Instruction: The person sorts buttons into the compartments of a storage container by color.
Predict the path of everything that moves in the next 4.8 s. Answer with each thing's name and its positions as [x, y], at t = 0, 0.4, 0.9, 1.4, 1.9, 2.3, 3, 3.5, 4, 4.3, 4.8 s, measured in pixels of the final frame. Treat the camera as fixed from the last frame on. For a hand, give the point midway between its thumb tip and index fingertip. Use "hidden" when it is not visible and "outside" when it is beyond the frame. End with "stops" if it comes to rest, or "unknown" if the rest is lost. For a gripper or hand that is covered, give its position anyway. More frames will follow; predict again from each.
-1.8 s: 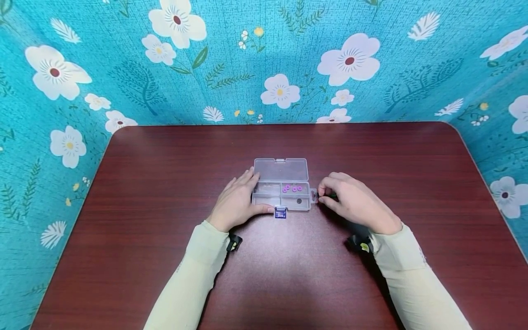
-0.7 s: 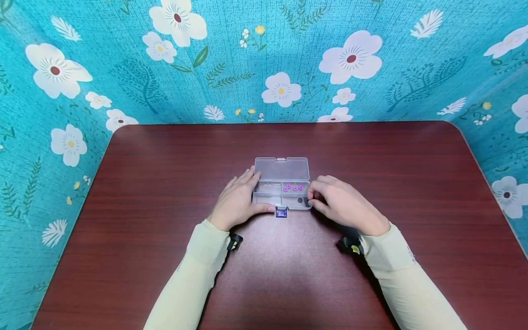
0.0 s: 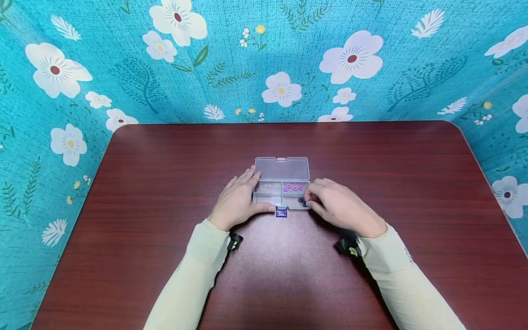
right hand: [314, 203] [313, 203] [315, 203] [320, 199] [324, 196] [329, 194] [329, 192] [325, 192] stops

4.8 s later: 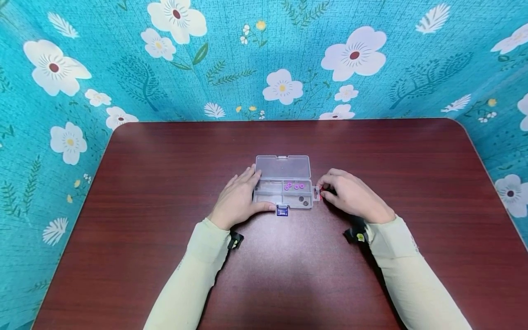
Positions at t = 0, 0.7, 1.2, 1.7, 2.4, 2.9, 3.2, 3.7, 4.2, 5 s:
dark brown button: [319, 192] [320, 191] [322, 190] [323, 187] [319, 184] [312, 186] [305, 191] [296, 195] [293, 195] [290, 198]
right hand: [325, 191] [329, 192] [330, 191] [332, 188] [329, 184] [320, 188] [313, 191] [305, 194] [300, 195] [298, 197]

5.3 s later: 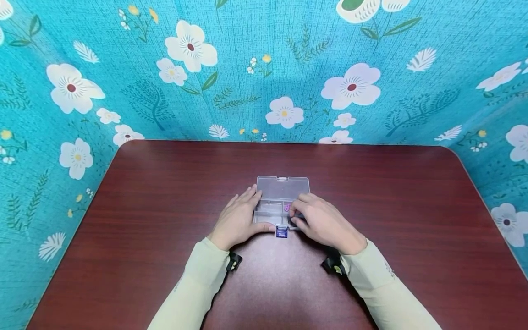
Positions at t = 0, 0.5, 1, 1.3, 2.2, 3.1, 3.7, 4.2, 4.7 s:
right hand: [298, 218] [304, 213] [315, 207] [324, 203] [344, 207] [349, 214] [348, 216] unknown

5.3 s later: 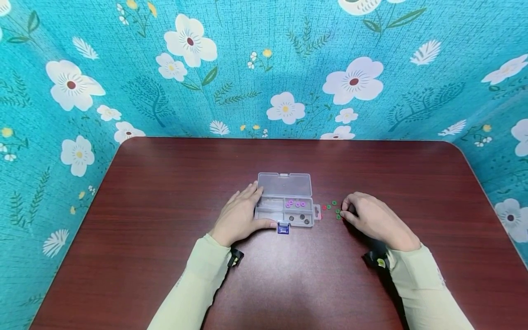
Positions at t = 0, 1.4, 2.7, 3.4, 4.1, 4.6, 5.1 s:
dark brown button: [342, 211] [339, 208] [326, 208] [318, 208] [310, 212] [303, 216] [298, 218]
right hand: [349, 213] [348, 210] [336, 209] [327, 210] [319, 214] [312, 217] [308, 218]

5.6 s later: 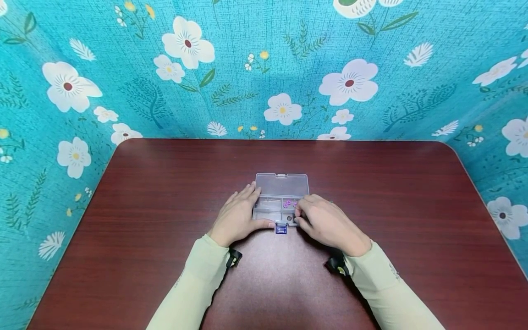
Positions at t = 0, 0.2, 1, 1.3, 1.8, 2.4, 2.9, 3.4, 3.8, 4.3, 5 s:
right hand: [304, 218] [304, 218] [304, 219] [306, 216] [318, 207] [335, 199] [339, 198] [338, 201] stops

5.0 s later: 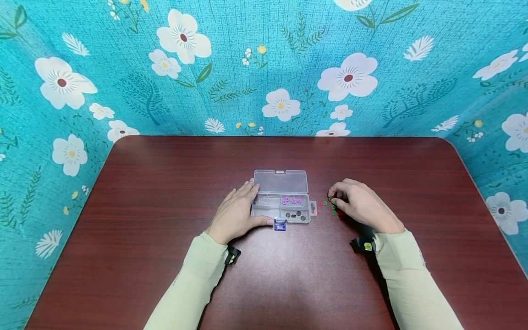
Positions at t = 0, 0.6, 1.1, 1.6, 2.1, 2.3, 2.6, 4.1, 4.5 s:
green button: [330, 198] [331, 198] [332, 198] [331, 198] [331, 197] [330, 197] [328, 196] [292, 196] [281, 199]
right hand: [337, 199] [337, 199] [339, 199] [339, 199] [338, 199] [337, 198] [336, 198] [298, 196] [287, 199]

